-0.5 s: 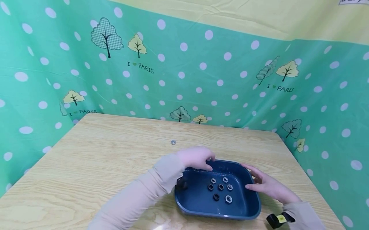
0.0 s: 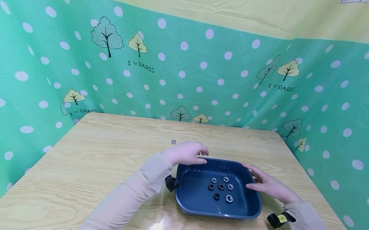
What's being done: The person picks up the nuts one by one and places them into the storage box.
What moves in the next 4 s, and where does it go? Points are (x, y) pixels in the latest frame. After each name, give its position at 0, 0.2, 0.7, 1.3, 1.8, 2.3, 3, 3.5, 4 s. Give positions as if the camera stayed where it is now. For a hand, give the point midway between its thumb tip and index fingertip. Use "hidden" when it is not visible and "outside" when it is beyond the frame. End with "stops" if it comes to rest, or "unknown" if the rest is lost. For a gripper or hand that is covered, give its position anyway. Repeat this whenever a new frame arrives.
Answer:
left hand: (205, 160) (203, 161) (194, 154) (171, 149) (163, 152) (163, 154) (163, 156) (164, 158) (164, 159)
right hand: (243, 176) (243, 175) (242, 174) (244, 170) stops

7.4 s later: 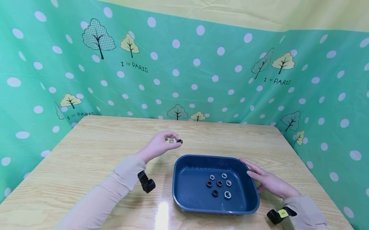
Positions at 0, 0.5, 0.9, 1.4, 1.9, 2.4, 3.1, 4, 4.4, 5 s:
black hex nut: (180, 141) (191, 139) (200, 138) (207, 141) (217, 146) (219, 151) (222, 156) (225, 174) (226, 186) (224, 196)
left hand: (178, 144) (189, 142) (198, 141) (206, 143) (215, 150) (218, 153) (222, 160) (224, 178) (224, 190) (222, 200)

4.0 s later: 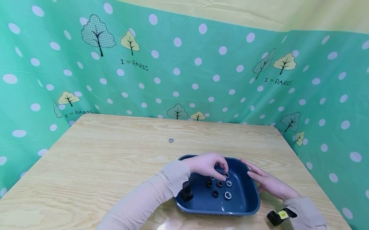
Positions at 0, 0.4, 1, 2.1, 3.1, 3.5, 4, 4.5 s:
black hex nut: (226, 175) (227, 186) (225, 197) (220, 207) stops
left hand: (225, 179) (225, 190) (222, 201) (218, 209) (218, 209) (222, 207) (228, 195) (230, 184)

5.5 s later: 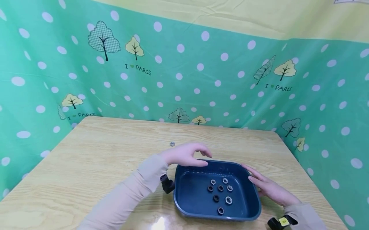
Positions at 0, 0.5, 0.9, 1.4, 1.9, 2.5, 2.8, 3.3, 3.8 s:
left hand: (208, 162) (189, 157) (180, 157) (167, 156) (164, 156) (167, 154) (167, 152) (166, 147) (168, 145)

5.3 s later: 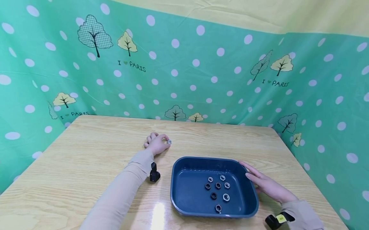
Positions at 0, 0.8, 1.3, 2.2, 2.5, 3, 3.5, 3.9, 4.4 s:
silver hex nut: (169, 142) (169, 142) (168, 140) (169, 138) (170, 137) (175, 134) (180, 132) (184, 130) (191, 130)
left hand: (167, 144) (166, 144) (165, 142) (167, 139) (169, 139) (174, 135) (178, 134) (183, 132) (190, 132)

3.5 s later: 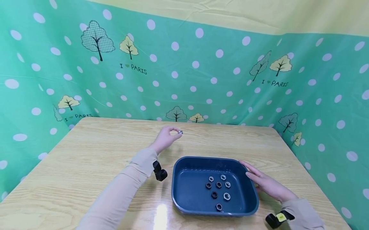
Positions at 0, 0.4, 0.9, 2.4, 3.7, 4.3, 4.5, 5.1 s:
silver hex nut: (180, 132) (185, 130) (191, 130) (211, 145) (218, 182) (210, 187) (207, 189) (205, 194)
left hand: (179, 134) (183, 133) (190, 132) (210, 147) (216, 185) (208, 190) (205, 192) (203, 197)

